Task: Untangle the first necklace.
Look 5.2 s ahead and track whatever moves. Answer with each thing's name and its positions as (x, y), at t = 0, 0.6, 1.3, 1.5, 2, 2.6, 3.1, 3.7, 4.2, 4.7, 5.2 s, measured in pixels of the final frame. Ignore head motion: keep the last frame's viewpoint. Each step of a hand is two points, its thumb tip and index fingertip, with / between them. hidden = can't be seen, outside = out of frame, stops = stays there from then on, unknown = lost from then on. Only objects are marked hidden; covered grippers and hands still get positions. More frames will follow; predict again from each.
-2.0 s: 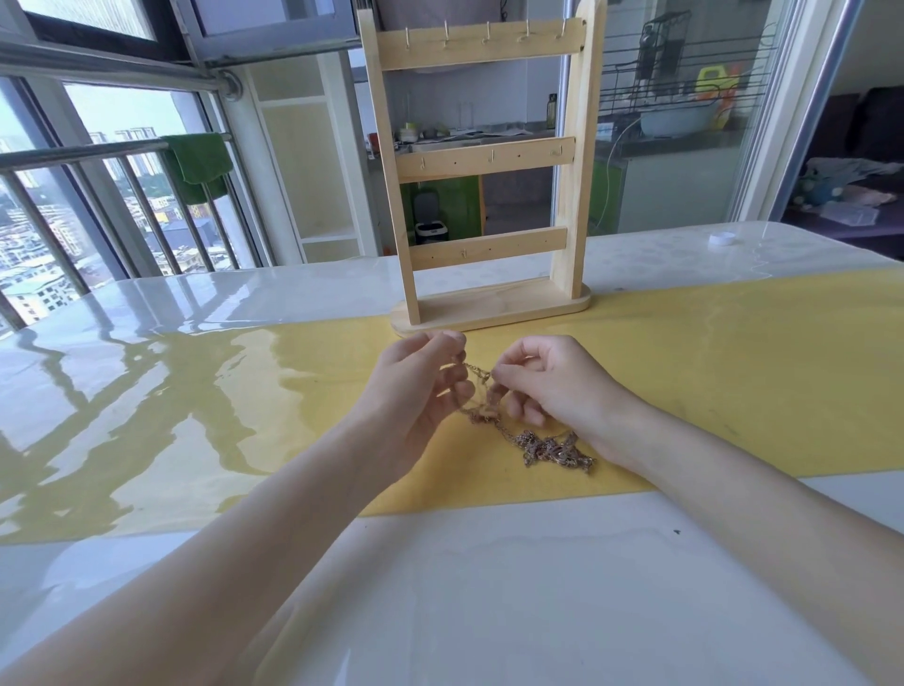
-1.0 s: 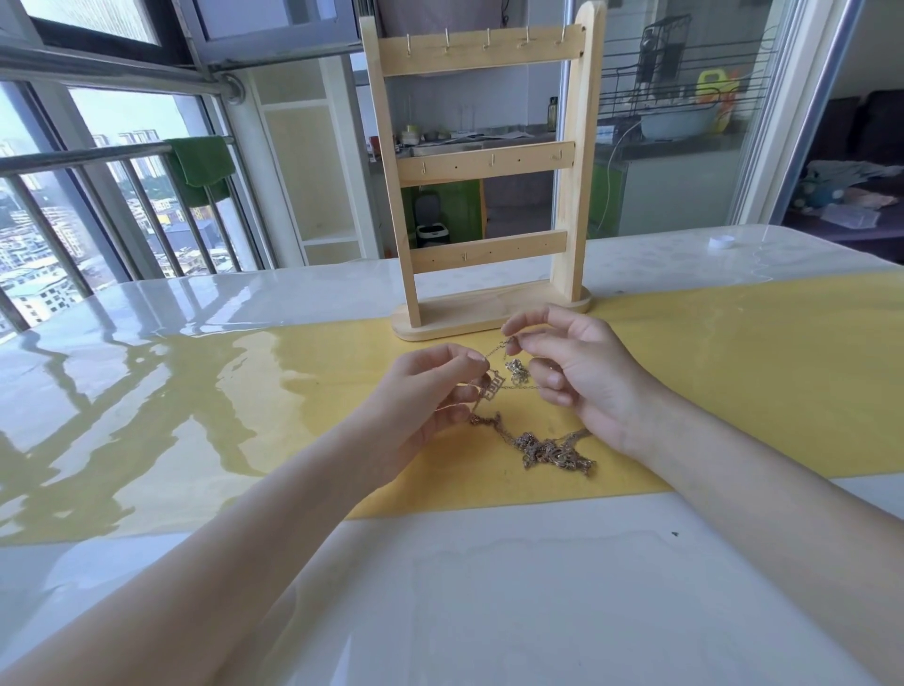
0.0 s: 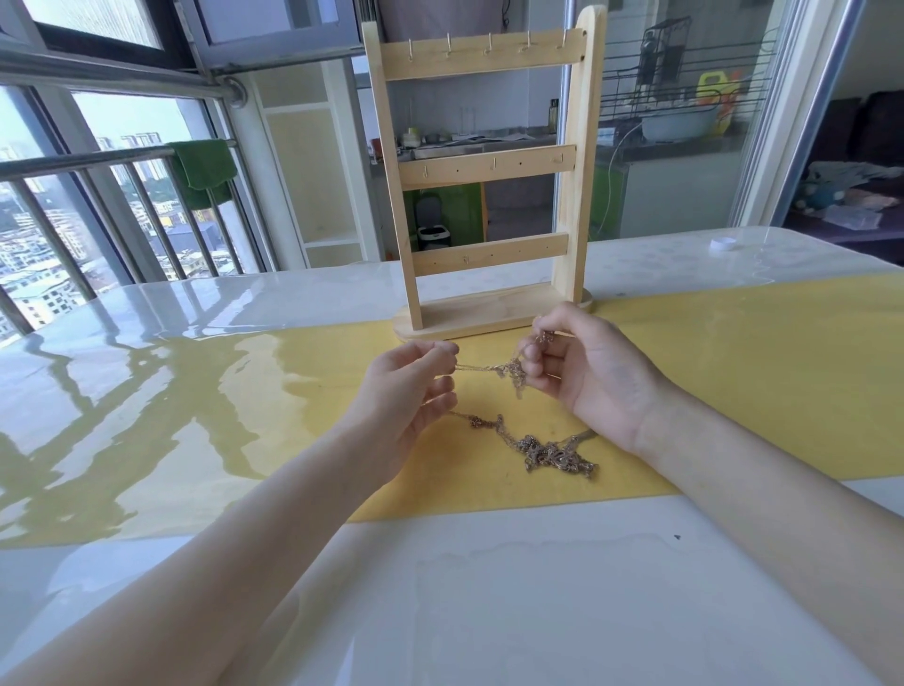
thin metal chain necklace with pendant: (508, 372) (509, 371) (504, 385) (500, 384) (468, 399) (485, 380) (480, 388) (493, 384) (491, 386) (504, 390) (503, 394)
left hand: (457, 351)/(462, 349) (506, 377)/(502, 381) (439, 325)/(435, 329) (428, 312)/(424, 316) (449, 291)/(446, 300) (446, 351)/(447, 343) (480, 366)/(484, 374) (479, 359)/(468, 357) (479, 361)/(474, 360) (498, 369)/(491, 366) (492, 368)/(485, 365)
right hand: (529, 321)/(546, 329) (521, 318)/(538, 339) (522, 329)/(521, 342) (539, 334)/(540, 347) (479, 387)/(474, 390) (486, 360)/(488, 366) (477, 377)/(480, 388) (481, 358)/(481, 356) (485, 367)/(488, 339) (491, 379)/(494, 345) (493, 379)/(498, 343)

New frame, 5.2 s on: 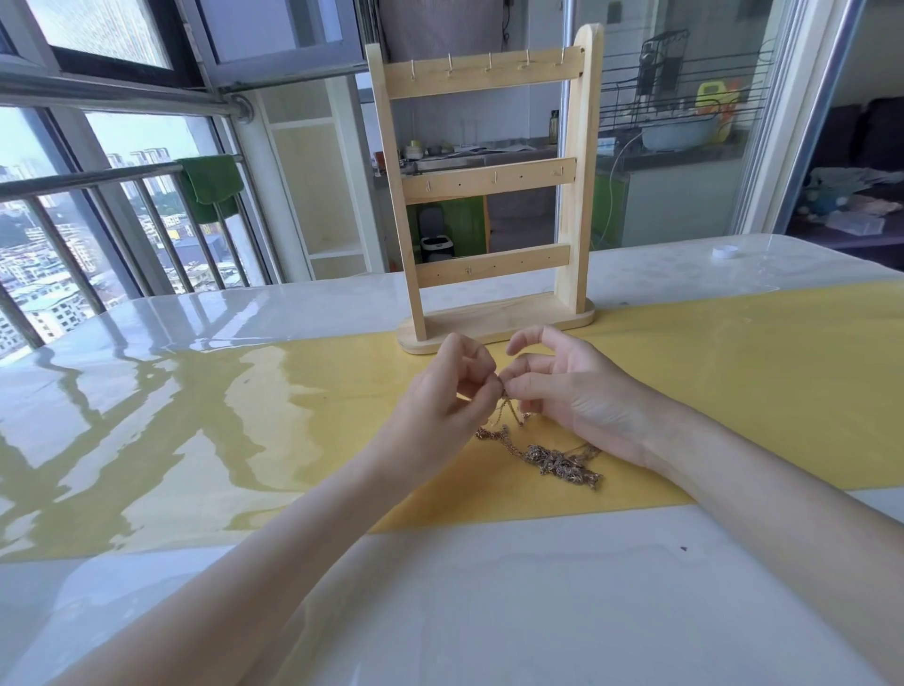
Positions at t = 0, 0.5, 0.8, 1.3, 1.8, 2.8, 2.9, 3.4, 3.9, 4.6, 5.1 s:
left hand: (495, 379)/(488, 376) (512, 399)/(497, 371) (496, 378)/(486, 359) (511, 399)/(497, 364) (497, 386)/(479, 372) (482, 372)/(467, 363) (483, 376)/(465, 366) (485, 379)/(475, 371) (480, 364)/(488, 369) (484, 368)/(470, 370) (506, 383)/(489, 352)
right hand: (496, 390)/(500, 354) (497, 392)/(506, 360) (498, 380)/(513, 352) (494, 390)/(508, 359) (493, 387)/(508, 358) (481, 369)/(499, 334) (482, 375)/(500, 343) (483, 384)/(501, 346) (482, 369)/(498, 330) (487, 370)/(502, 342) (490, 369)/(503, 341)

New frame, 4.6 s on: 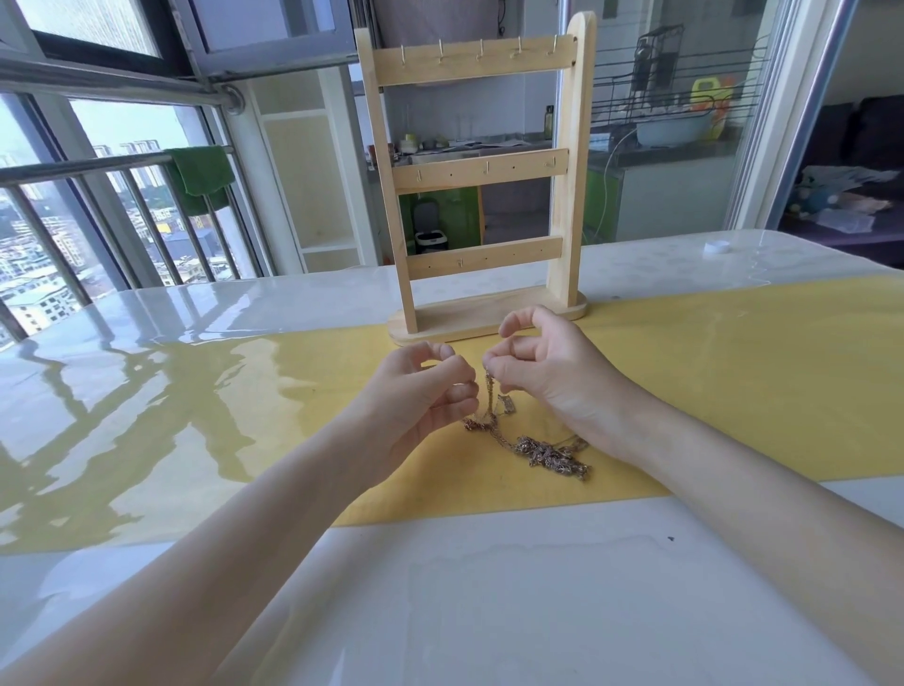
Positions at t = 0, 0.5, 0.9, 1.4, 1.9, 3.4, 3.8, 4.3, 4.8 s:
left hand: (474, 360)/(460, 361) (495, 374)/(478, 343) (488, 378)/(474, 344) (482, 377)/(464, 342) (481, 380)/(480, 356) (474, 366)/(461, 343) (495, 380)/(489, 372) (485, 373)/(483, 383) (471, 368)/(477, 377)
right hand: (477, 361)/(492, 333) (480, 361)/(493, 333) (480, 366)/(493, 338) (474, 372)/(486, 333) (479, 373)/(494, 337) (471, 374)/(477, 380) (489, 360)/(497, 363) (485, 378)/(474, 363) (478, 371)/(471, 376)

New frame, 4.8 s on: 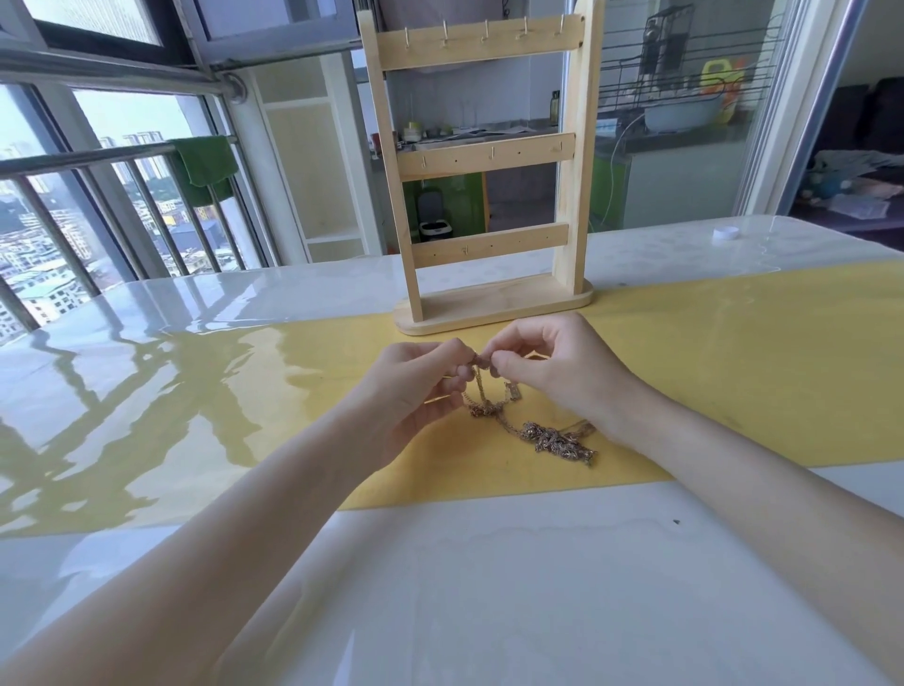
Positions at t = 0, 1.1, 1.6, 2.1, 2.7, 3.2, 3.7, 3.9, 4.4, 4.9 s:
thin metal chain necklace with pendant: (484, 385) (505, 384) (477, 371) (487, 381) (501, 377) (498, 376) (504, 383) (502, 394) (484, 373) (485, 360)
left hand: (477, 355)/(483, 363) (501, 368)/(503, 383) (464, 342)/(464, 347) (481, 342)/(463, 328) (486, 346)/(476, 327) (478, 348)/(489, 363) (502, 356)/(500, 369) (504, 370)/(500, 384) (465, 332)/(474, 340) (464, 320)/(473, 330)
right hand: (484, 358)/(477, 363) (493, 351)/(506, 351) (490, 352)/(504, 341) (479, 354)/(477, 355) (491, 346)/(499, 357) (494, 343)/(499, 356) (497, 370)/(511, 376) (497, 374)/(506, 373) (495, 340)/(504, 338) (494, 330)/(505, 327)

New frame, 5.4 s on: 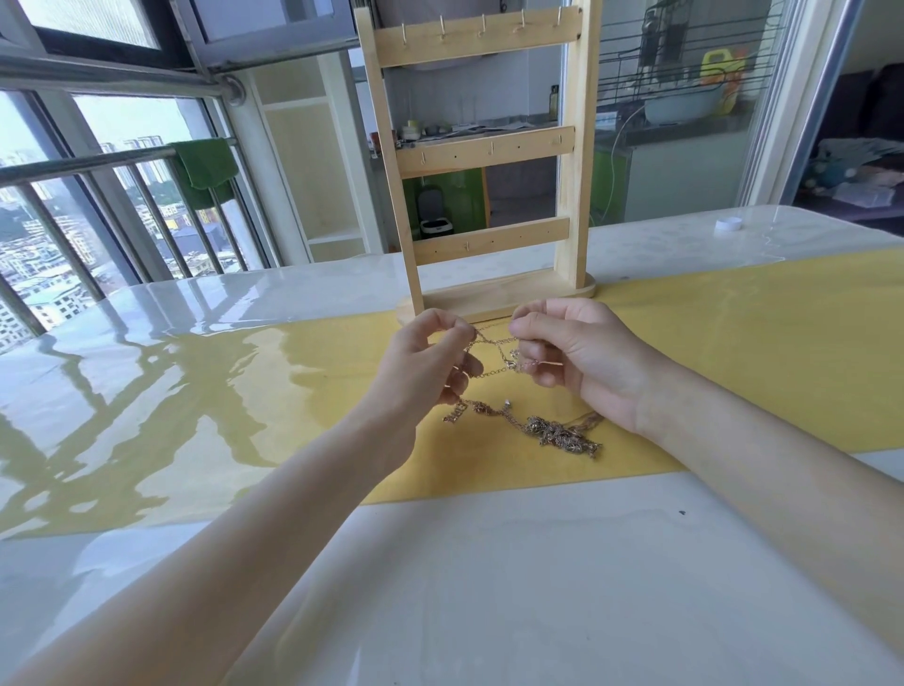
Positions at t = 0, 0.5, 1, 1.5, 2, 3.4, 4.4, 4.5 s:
thin metal chain necklace with pendant: (500, 359) (507, 353) (512, 356) (513, 353) (513, 359) (504, 385) (516, 364) (512, 364)
left hand: (470, 323)/(475, 339) (472, 329)/(480, 344) (484, 339)/(484, 360) (489, 335)/(485, 356) (472, 331)/(481, 340) (482, 367)/(485, 371) (511, 357)/(512, 371) (501, 357)/(500, 367)
right hand: (505, 327)/(514, 324) (507, 316)/(519, 309) (513, 317)/(520, 312) (521, 311)/(529, 305) (520, 331)/(518, 323) (493, 350)/(501, 370) (499, 322)/(508, 350) (493, 321)/(501, 346)

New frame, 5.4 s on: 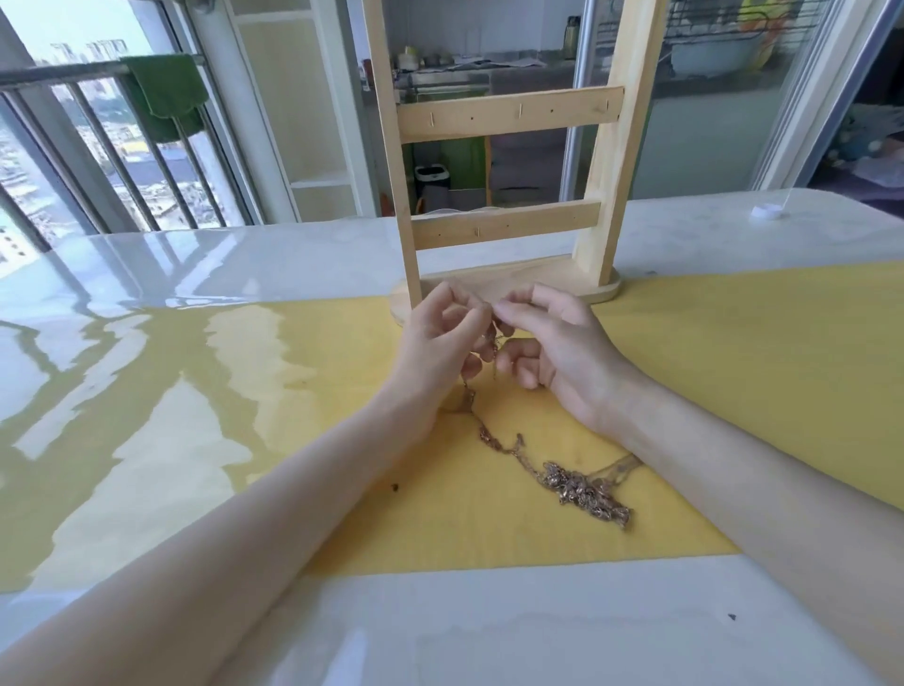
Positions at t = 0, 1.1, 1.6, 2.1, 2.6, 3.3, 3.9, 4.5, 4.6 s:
thin metal chain necklace with pendant: (496, 347) (501, 333) (509, 333) (522, 340) (529, 357) (518, 350) (524, 358) stops
left hand: (486, 306)/(481, 316) (487, 301)/(487, 310) (491, 307)/(490, 316) (499, 329)/(497, 338) (530, 338)/(530, 348) (487, 314)/(488, 327) (511, 344)/(502, 348) (490, 318)/(491, 327) (488, 317)/(486, 324)
right hand: (489, 306)/(497, 312) (509, 324)/(503, 319) (511, 314)/(515, 318) (544, 290)/(546, 294) (507, 302)/(510, 308) (512, 326)/(514, 317) (526, 307)/(531, 311) (522, 306)/(534, 313) (518, 308)/(533, 317)

